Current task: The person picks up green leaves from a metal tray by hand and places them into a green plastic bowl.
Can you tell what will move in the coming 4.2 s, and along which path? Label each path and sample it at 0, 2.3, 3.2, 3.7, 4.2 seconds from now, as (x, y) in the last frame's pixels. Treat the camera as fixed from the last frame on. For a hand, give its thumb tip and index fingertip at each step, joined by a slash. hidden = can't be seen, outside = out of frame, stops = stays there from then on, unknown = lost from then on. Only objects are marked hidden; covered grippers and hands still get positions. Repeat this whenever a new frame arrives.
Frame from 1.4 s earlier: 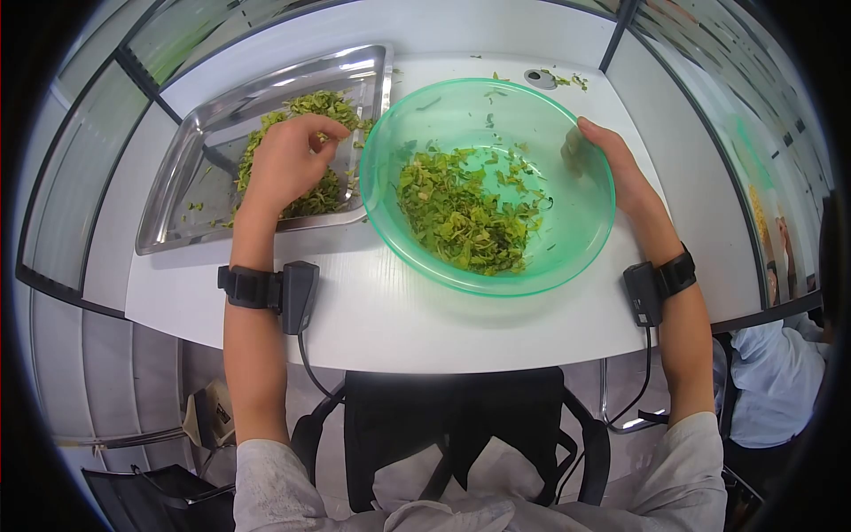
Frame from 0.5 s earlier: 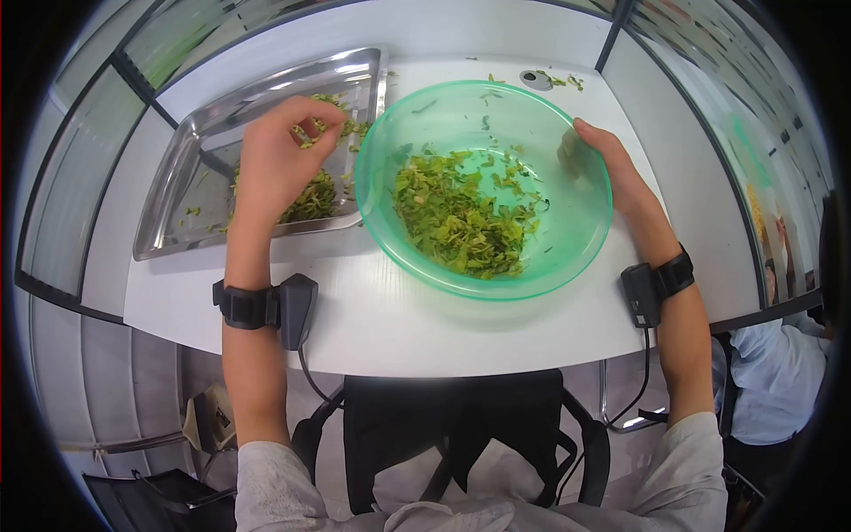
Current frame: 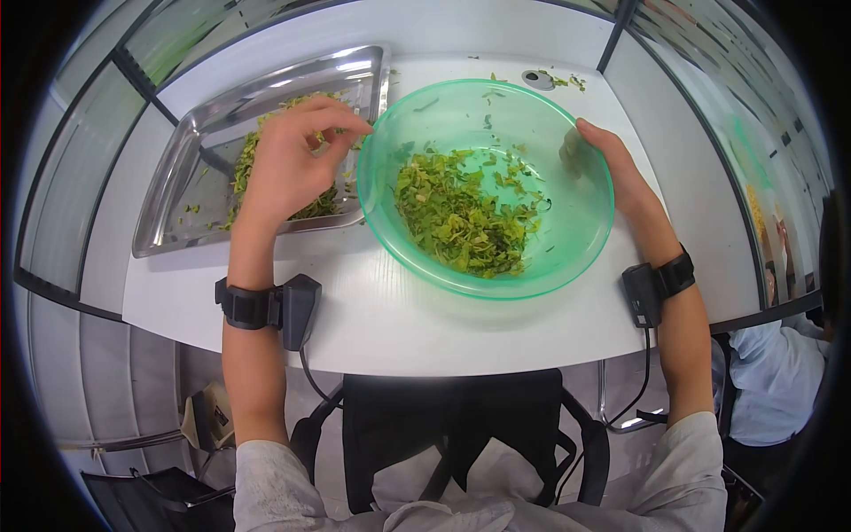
left hand: (346, 136)/(366, 123) (316, 190)/(318, 170) (317, 151)/(311, 146) (308, 135)/(316, 122) (308, 133)/(316, 121)

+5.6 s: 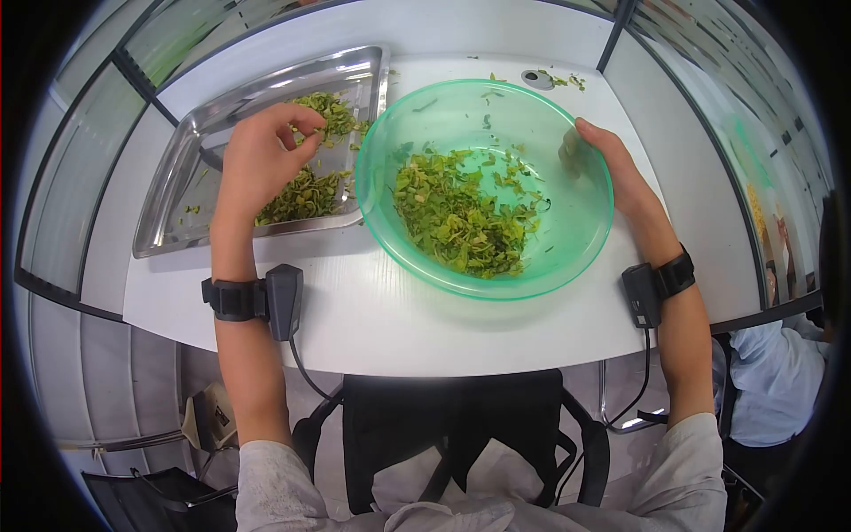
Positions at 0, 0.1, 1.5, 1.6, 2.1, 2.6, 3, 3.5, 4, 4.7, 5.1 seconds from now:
small green leaf piece: (320, 132) (321, 132) (382, 155) (381, 152) hidden hidden hidden hidden hidden hidden hidden
left hand: (310, 140)/(313, 124) (310, 141)/(313, 124) (369, 155)/(361, 146) (367, 154)/(362, 142) (355, 136)/(363, 122) (309, 134)/(329, 124) (336, 152)/(367, 148) (306, 142)/(303, 134) (310, 168)/(309, 160) (308, 167)/(309, 161) (313, 170)/(307, 166)

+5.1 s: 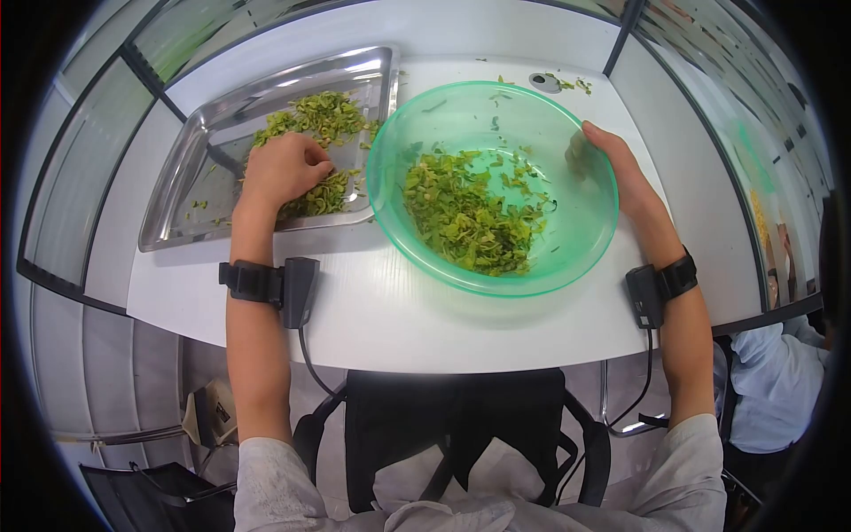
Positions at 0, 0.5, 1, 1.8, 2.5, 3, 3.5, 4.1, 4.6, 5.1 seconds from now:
small green leaf piece: (334, 166) (327, 122) (375, 114) (444, 162) hidden hidden hidden hidden hidden hidden
left hand: (323, 168)/(317, 164) (324, 130)/(318, 125) (359, 120)/(367, 106) (408, 158)/(442, 152) (351, 117)/(356, 106) (331, 176)/(331, 163) (356, 112)/(355, 102) (343, 134)/(341, 120) (352, 185)/(351, 177) (358, 187)/(352, 180)

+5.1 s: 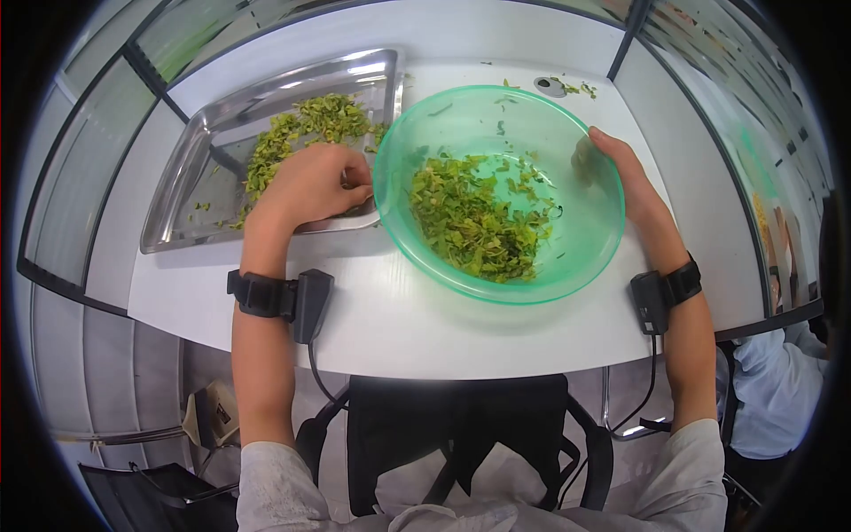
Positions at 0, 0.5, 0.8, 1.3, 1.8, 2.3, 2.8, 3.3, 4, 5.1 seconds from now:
left hand: (363, 191)/(357, 184) (352, 164)/(357, 153) (352, 168)/(361, 159) (357, 167)/(359, 158) (350, 159)/(347, 146) (340, 151)/(350, 143) (343, 162)/(349, 153) (341, 185)/(351, 170) (335, 178)/(342, 160) (346, 172)/(347, 158)

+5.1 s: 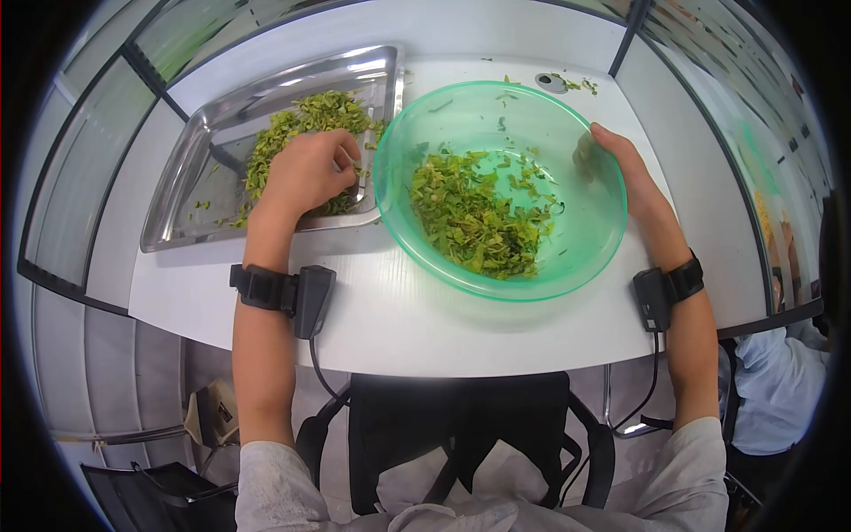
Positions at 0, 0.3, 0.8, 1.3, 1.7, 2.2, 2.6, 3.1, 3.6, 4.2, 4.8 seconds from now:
small green leaf piece: (359, 170) (363, 105) (421, 151) hidden hidden hidden hidden hidden hidden hidden hidden
small green leaf piece: hidden hidden hidden (360, 169) (360, 169) (360, 169) (360, 169) (360, 170) (369, 109) hidden hidden
left hand: (346, 169)/(348, 155) (352, 112)/(350, 101) (403, 164)/(400, 143) (341, 141)/(345, 128) (344, 161)/(346, 145) (339, 135)/(343, 121) (344, 153)/(351, 132) (346, 172)/(352, 165) (355, 117)/(361, 110) (354, 157)/(349, 146) (356, 116)/(358, 112)

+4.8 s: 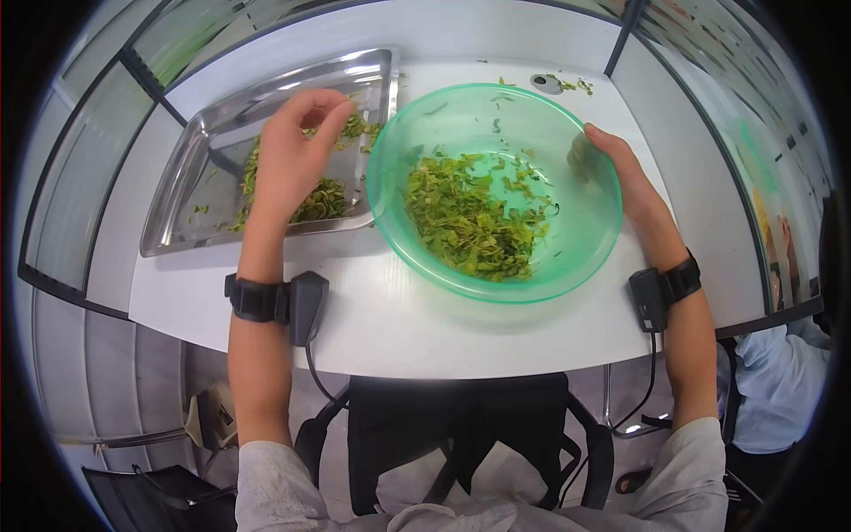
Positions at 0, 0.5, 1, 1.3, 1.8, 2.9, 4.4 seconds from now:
small green leaf piece: hidden hidden (350, 182) (347, 188) (408, 158) hidden hidden
left hand: (349, 121)/(352, 117) (346, 150)/(343, 145) (339, 186)/(343, 172) (337, 186)/(335, 173) (393, 174)/(393, 154) (357, 173)/(358, 167) (333, 127)/(339, 116)

